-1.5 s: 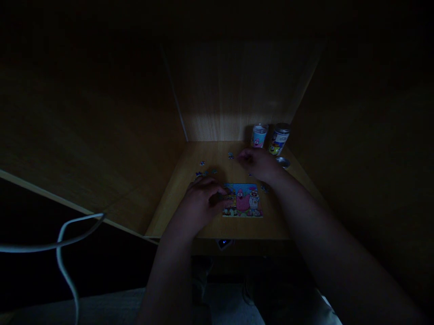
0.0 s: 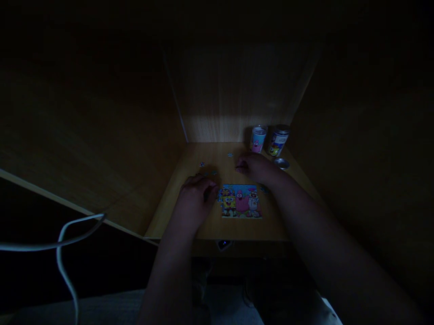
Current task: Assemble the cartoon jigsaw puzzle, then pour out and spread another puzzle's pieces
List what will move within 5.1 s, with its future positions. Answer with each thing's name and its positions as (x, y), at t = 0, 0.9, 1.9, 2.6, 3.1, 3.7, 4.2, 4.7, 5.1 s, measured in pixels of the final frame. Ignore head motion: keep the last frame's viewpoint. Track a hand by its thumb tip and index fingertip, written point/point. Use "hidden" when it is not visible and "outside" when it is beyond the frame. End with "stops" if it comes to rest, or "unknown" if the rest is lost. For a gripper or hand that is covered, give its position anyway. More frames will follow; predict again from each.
purple and blue puzzle piece: (237, 167) (230, 163) (226, 186) (226, 192) stops
left hand: (216, 188)/(218, 189) (216, 187)/(218, 189) (228, 203)/(224, 207) (228, 207)/(224, 207) (228, 208)/(224, 207) (228, 204)/(224, 206) (202, 186)/(210, 180) (193, 189)/(201, 179) (193, 188)/(201, 180)
right hand: (238, 169)/(237, 169) (228, 164)/(229, 163) (227, 187)/(224, 187) (227, 191)/(224, 192) (227, 193)/(223, 194) (237, 154)/(237, 162) (253, 145)/(251, 153) stops

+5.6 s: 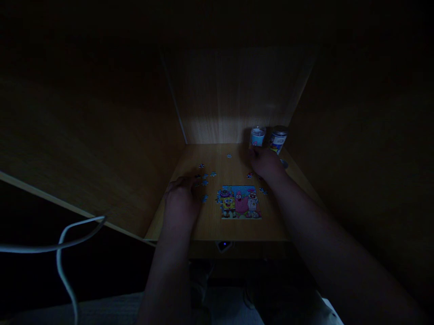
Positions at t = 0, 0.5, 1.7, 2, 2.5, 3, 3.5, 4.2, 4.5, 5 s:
pale blue patterned puzzle piece: (229, 156) (229, 156) (234, 165) (235, 167) (225, 171) (220, 181) (218, 186) (213, 191) (211, 187) (218, 189)
left hand: (193, 190)/(201, 180) (191, 191)/(196, 179) (196, 187)/(197, 180) (196, 187)/(198, 180) (212, 186)/(211, 179) (219, 191)/(217, 179) (218, 193)/(219, 186) (214, 196)/(215, 190) (210, 192)/(213, 186) (216, 194)/(219, 188)
right hand: (250, 150)/(249, 156) (237, 162)/(231, 155) (235, 169)/(234, 168) (235, 170)/(235, 169) (224, 172)/(225, 170) (220, 182)/(221, 180) (219, 187)/(225, 179) (219, 185)/(225, 179) (219, 186)/(222, 183) (219, 190)/(221, 191)

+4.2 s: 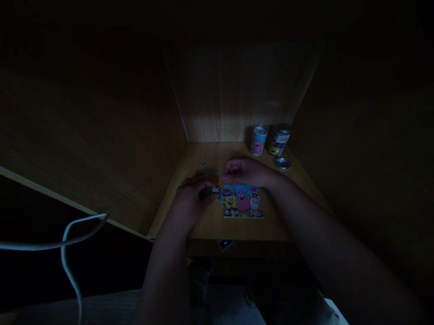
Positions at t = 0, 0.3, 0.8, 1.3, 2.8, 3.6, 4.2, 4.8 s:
left hand: (215, 195)/(216, 189) (212, 190)/(215, 184) (218, 192)/(221, 187) (212, 195)/(216, 191) (210, 190)/(218, 191) (206, 195)/(221, 195) (197, 189)/(210, 183) (210, 200)/(212, 196)
right hand: (221, 183)/(226, 178) (220, 184)/(224, 181) (221, 188)/(223, 189) (219, 184)/(223, 184) (222, 184)/(224, 185) (223, 185)/(225, 187) (223, 182)/(227, 184) (230, 163)/(241, 170)

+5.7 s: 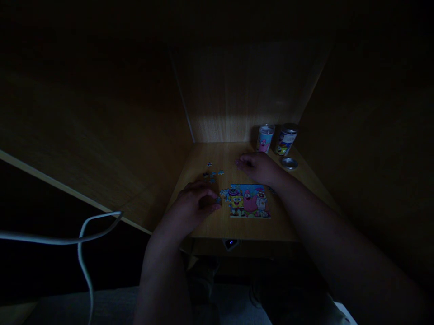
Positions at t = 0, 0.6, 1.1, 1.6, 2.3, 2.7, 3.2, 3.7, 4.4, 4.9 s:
blue puzzle piece: (218, 201) (224, 205) (227, 205) stops
left hand: (217, 205)/(218, 202) (225, 212)/(225, 206) (228, 211)/(228, 205) (227, 206)/(227, 202) (219, 200)/(231, 205) (210, 197)/(225, 190) (197, 193)/(208, 176) (211, 187)/(215, 178) (205, 192)/(218, 175) (206, 189)/(216, 184)

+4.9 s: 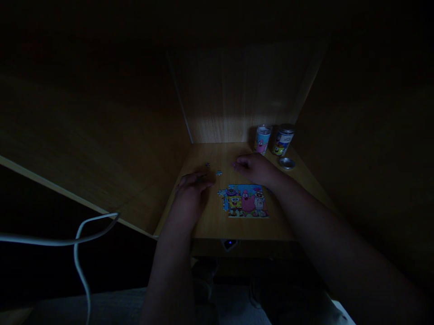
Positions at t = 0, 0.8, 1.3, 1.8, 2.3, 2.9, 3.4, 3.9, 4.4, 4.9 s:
light blue puzzle edge piece: hidden (212, 188) (213, 189) (221, 185) stops
sky blue puzzle piece: (219, 173) (219, 173) (219, 173) (219, 173) (219, 173) (219, 173) (219, 173) (222, 175) (224, 176) (228, 176)
left hand: (204, 189)/(214, 185) (208, 188)/(215, 184) (209, 189)/(212, 187) (216, 187)/(218, 188) (216, 190)/(219, 190) (215, 196)/(223, 198) (215, 196)/(223, 198) (210, 192)/(217, 187) (197, 186)/(199, 181) (198, 185)/(201, 183)
right hand: (233, 165)/(245, 172) (233, 165)/(245, 172) (230, 169)/(238, 176) (221, 188)/(219, 184) (222, 184)/(222, 181) (222, 187)/(219, 185) (223, 188)/(219, 186) (223, 178)/(219, 178) (228, 175)/(226, 176) (229, 178)/(227, 176)

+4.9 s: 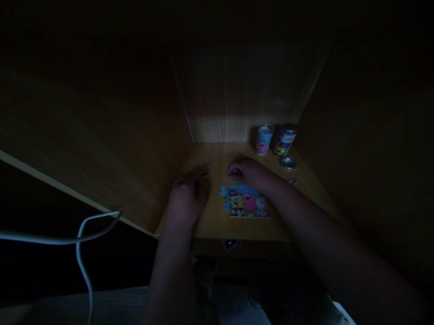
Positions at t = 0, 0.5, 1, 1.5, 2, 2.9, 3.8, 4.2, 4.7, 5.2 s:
sky blue puzzle piece: (229, 176) (232, 175) (234, 175) (235, 171) (237, 171) (221, 183) (218, 185) (219, 187) stops
left hand: (199, 184)/(203, 182) (200, 185)/(204, 182) (200, 185)/(204, 183) (200, 185)/(203, 182) (200, 184)/(204, 182) (219, 188)/(222, 182) (211, 187)/(219, 185) (213, 188)/(218, 190) stops
right hand: (230, 177)/(229, 176) (230, 174)/(233, 175) (234, 179)/(234, 177) (238, 169)/(234, 171) (237, 172)/(238, 171) (223, 186)/(224, 180) (226, 183)/(223, 185) (227, 187)/(225, 188) stops

